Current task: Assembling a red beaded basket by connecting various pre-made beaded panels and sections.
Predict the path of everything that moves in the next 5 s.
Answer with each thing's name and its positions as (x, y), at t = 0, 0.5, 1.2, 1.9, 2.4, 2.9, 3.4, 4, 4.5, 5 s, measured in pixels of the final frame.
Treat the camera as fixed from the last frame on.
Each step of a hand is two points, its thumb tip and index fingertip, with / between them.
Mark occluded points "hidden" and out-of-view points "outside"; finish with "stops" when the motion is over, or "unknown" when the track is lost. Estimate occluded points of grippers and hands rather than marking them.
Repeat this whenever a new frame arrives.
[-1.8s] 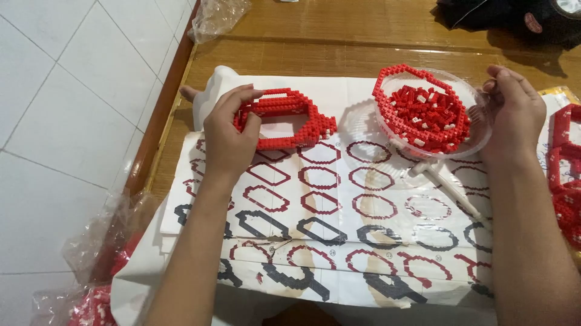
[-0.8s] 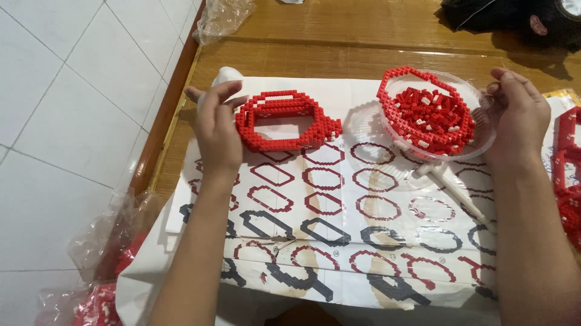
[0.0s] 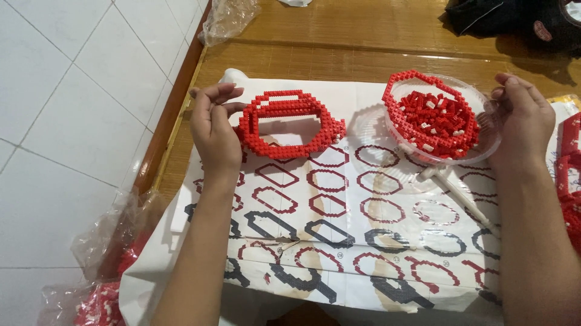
red beaded basket body with white flowers: (290, 126) (292, 126) (295, 127) (294, 118) (293, 113) (293, 113) (294, 117) (298, 126) stops
left hand: (218, 108)/(234, 88) (232, 110)/(248, 101) (245, 110)/(258, 98) (243, 80)/(265, 98) (240, 66)/(269, 103) (241, 61)/(265, 105) (242, 63)/(265, 104) (253, 91)/(267, 104) (263, 95)/(267, 103) (252, 89)/(268, 103)

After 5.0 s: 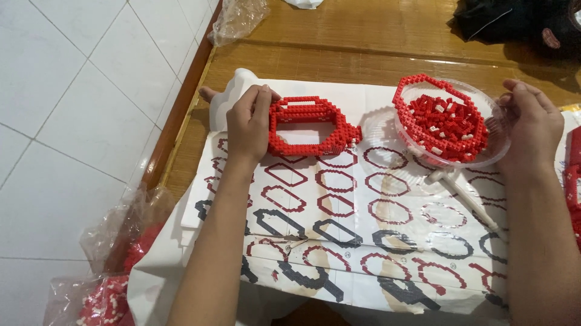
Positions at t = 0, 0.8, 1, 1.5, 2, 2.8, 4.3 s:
red beaded basket body with white flowers: (307, 129) (304, 127) (300, 127) (284, 139) (286, 147) (288, 146) (277, 149)
left hand: (265, 88)/(280, 102) (255, 81)/(272, 107) (261, 85)/(270, 92) (288, 156)/(250, 97) (306, 162)/(257, 110) (313, 160)/(265, 112) (296, 164)/(247, 111)
right hand: (515, 86)/(508, 84) (517, 86)/(510, 84) (557, 79)/(546, 80) (312, 166)/(308, 145) (311, 151)/(308, 139) (320, 149)/(318, 142) (312, 153)/(310, 147)

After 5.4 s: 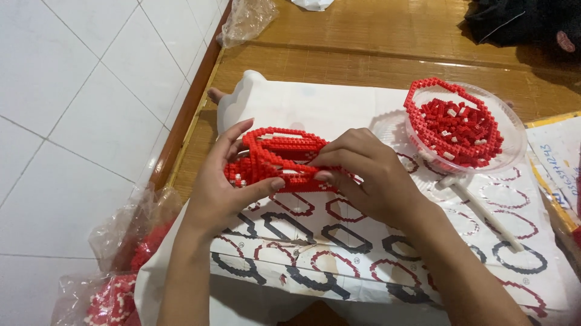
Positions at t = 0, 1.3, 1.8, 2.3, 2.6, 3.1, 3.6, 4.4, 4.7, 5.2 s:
red beaded basket body with white flowers: (283, 166) (301, 151) (305, 152) stops
red beaded ring: (290, 150) (304, 146) (309, 148) stops
left hand: (283, 179)/(250, 122) (288, 182)/(288, 139) (294, 182)/(301, 170) (291, 186)/(299, 168) (286, 182)/(297, 168) stops
right hand: (318, 174)/(314, 165) (321, 176)/(316, 167) (326, 182)/(319, 169) (327, 183)/(320, 168) (330, 181)/(322, 169) (331, 181)/(319, 167) (327, 181)/(316, 168) (335, 181)/(322, 164) stops

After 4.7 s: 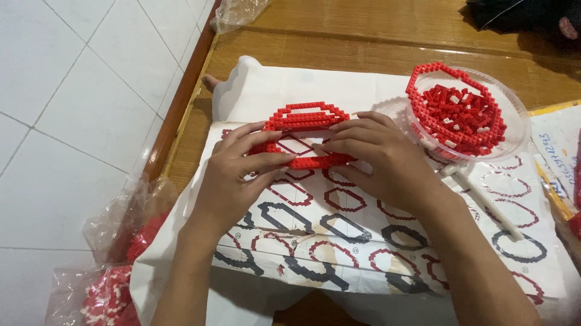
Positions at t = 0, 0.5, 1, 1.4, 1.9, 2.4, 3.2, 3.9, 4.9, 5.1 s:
red beaded basket body with white flowers: (304, 139) (303, 139) (304, 139) (305, 139) (304, 145) (308, 146) (291, 142) (300, 139) stops
red beaded ring: (306, 135) (306, 135) (306, 136) (307, 135) (306, 131) (310, 131) (303, 145) (304, 114) (376, 42) (373, 44)
left hand: (283, 169)/(292, 154) (282, 169)/(291, 155) (283, 168)/(289, 154) (286, 167)/(287, 157) (294, 160)/(292, 138) (299, 153)/(295, 132) (292, 176)/(302, 169) (315, 157)/(309, 146) (326, 94)/(319, 86) (324, 99)/(315, 90)
right hand: (332, 170)/(320, 150) (333, 171)/(319, 154) (333, 169)/(321, 152) (332, 169)/(322, 152) (338, 151)/(327, 125) (340, 143)/(331, 120) (326, 154)/(320, 151) (337, 127)/(338, 126) (411, 92)/(400, 76) (413, 89)/(400, 75)

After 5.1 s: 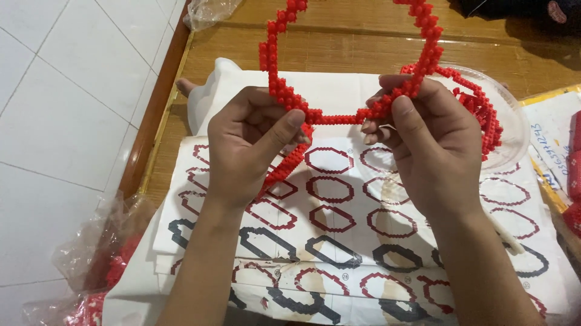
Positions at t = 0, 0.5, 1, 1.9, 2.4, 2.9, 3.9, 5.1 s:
red beaded ring: (351, 50) (348, 56) (346, 58) (291, 45) (301, 53) (301, 56) (303, 58) (305, 59)
left hand: (298, 117)/(288, 106) (298, 122)/(285, 115) (298, 122)/(282, 117) (277, 91)/(276, 94) (283, 96)/(282, 98) (284, 98)/(283, 99) (287, 100)/(286, 100) (289, 102)/(287, 100)
right hand: (400, 100)/(385, 82) (399, 102)/(384, 84) (397, 104)/(383, 86) (327, 183)/(314, 176) (341, 193)/(318, 188) (335, 195)/(316, 192) (340, 195)/(320, 193) (337, 200)/(323, 195)

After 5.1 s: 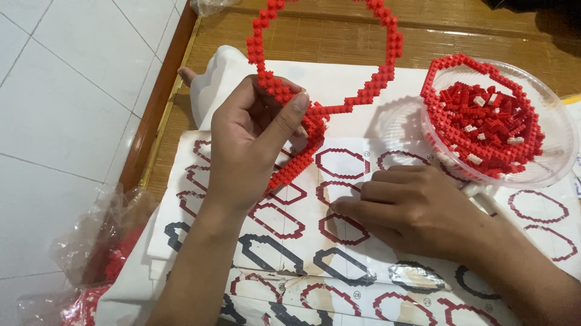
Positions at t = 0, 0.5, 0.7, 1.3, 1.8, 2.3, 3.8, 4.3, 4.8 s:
red beaded ring: (325, 49) (326, 50) (327, 49) (338, 47) (352, 56) (352, 64) (341, 73) (342, 68) (336, 71)
left hand: (304, 99)/(301, 97) (305, 99)/(301, 98) (305, 98)/(302, 97) (301, 105)/(314, 95) (323, 134)/(323, 109) (320, 130)/(311, 112) (326, 139)/(301, 106) (333, 138)/(294, 118) (329, 140)/(290, 117)
right hand: (351, 211)/(336, 204) (356, 211)/(341, 205) (352, 211)/(343, 206) (353, 158)/(340, 142) (348, 130)/(347, 133) (349, 136)/(338, 134) (343, 141)/(341, 147) (346, 139)/(347, 142) (345, 141)/(339, 142)

